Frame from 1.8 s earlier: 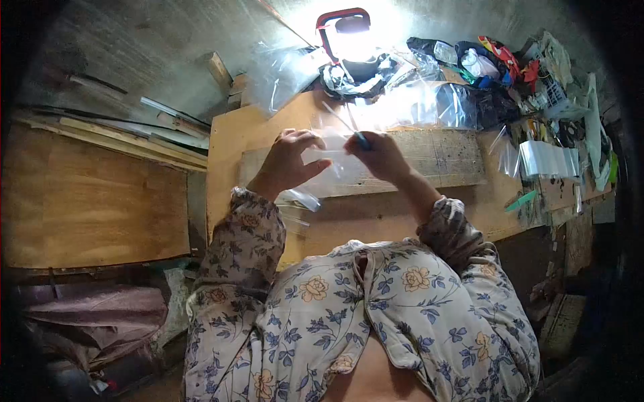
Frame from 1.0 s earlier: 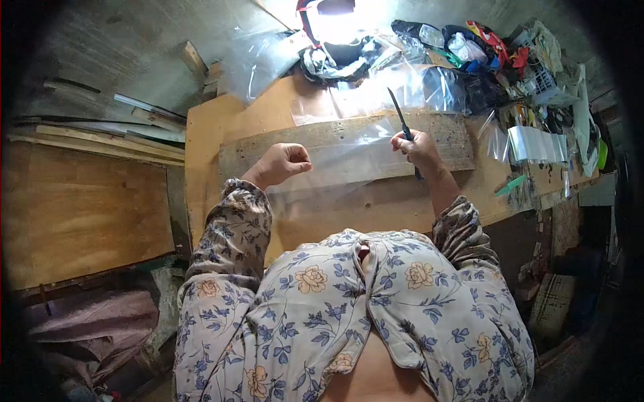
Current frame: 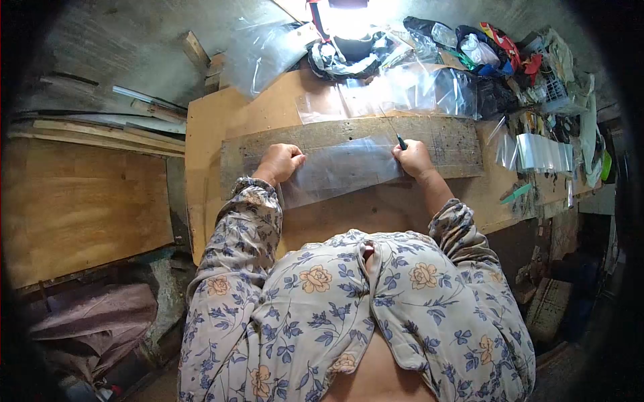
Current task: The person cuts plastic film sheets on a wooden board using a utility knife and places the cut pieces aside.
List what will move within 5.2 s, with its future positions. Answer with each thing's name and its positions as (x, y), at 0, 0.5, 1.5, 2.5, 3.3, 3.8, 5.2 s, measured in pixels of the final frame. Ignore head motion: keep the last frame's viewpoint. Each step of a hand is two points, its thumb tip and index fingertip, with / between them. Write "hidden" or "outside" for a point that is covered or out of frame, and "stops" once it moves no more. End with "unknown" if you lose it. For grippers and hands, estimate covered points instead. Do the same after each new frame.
blue-handled knife: (399, 139) (398, 139) (389, 143) (411, 195) (401, 178) (404, 125) (390, 183)
long clear plastic film strip: (322, 172) (321, 170) (311, 160) (318, 162) (317, 161) (313, 158) (302, 151)
left hand: (303, 159)/(300, 158) (302, 154)/(296, 155) (358, 166)/(362, 158) (384, 162)/(393, 145) (386, 166)/(391, 141) (382, 159)/(384, 129) (246, 119)/(306, 131)
right hand: (394, 150)/(398, 152) (392, 148)/(397, 151) (397, 158)/(385, 128) (418, 210)/(419, 195) (406, 195)/(408, 180) (401, 137)/(407, 125) (381, 174)/(385, 172)

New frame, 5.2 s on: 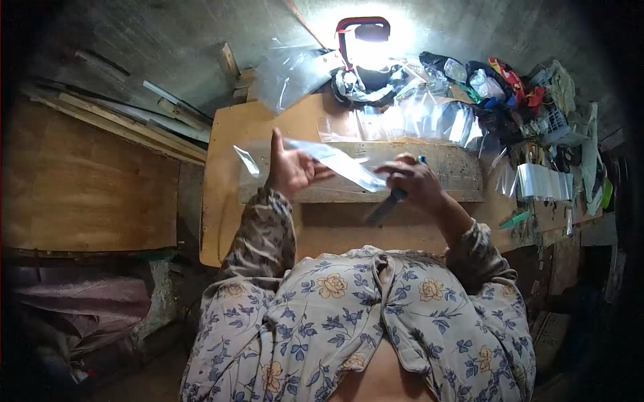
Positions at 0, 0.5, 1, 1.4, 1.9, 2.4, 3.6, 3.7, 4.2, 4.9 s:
blue-handled knife: (396, 195) (421, 167) (385, 163) (396, 163) (389, 154) (444, 152) (422, 169) (422, 169) (415, 164) (411, 174)
long clear plastic film strip: (322, 161) (352, 185) (327, 192) (328, 185) (342, 181) (365, 176) (344, 188) (344, 188) (341, 184) (341, 176)
left hand: (276, 127)/(326, 146) (326, 135)/(346, 134) (325, 182)/(326, 177) (341, 159)/(339, 157) (354, 170)/(351, 164) (366, 156)/(360, 151) (325, 174)/(322, 174) (324, 174)/(321, 173) (323, 167)/(320, 166) (323, 161)/(317, 160)
right hand: (389, 186)/(393, 184) (407, 172)/(407, 171) (364, 169)/(362, 156) (373, 171)/(376, 159) (378, 164)/(379, 163) (427, 158)/(427, 158) (414, 176)/(414, 178) (413, 175)/(414, 178) (409, 172)/(414, 172) (413, 184)/(408, 164)

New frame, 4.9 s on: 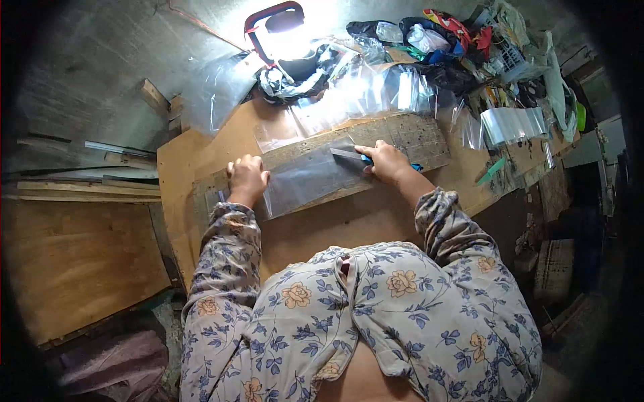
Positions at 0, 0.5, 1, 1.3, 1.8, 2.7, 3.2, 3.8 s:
blue-handled knife: (364, 158) (360, 147) (394, 206) (385, 193) (379, 171) (414, 82) (314, 165) (325, 164)
long clear plastic film strip: (292, 183) (289, 182) (288, 181) (287, 181) (284, 182) (266, 191) (257, 197) (256, 227)
left hand: (269, 172)/(263, 173) (361, 176)/(360, 153) (354, 173)/(360, 153) (355, 174)/(359, 153) (356, 176)/(357, 149) (284, 193)/(265, 169) (287, 210)/(311, 209) (215, 213)/(217, 188)
right hand: (369, 168)/(359, 148) (369, 169)/(356, 132) (403, 218)/(401, 204) (392, 206)/(392, 191) (385, 180)/(384, 169) (403, 90)/(418, 83) (314, 179)/(317, 174) (313, 184)/(315, 176)

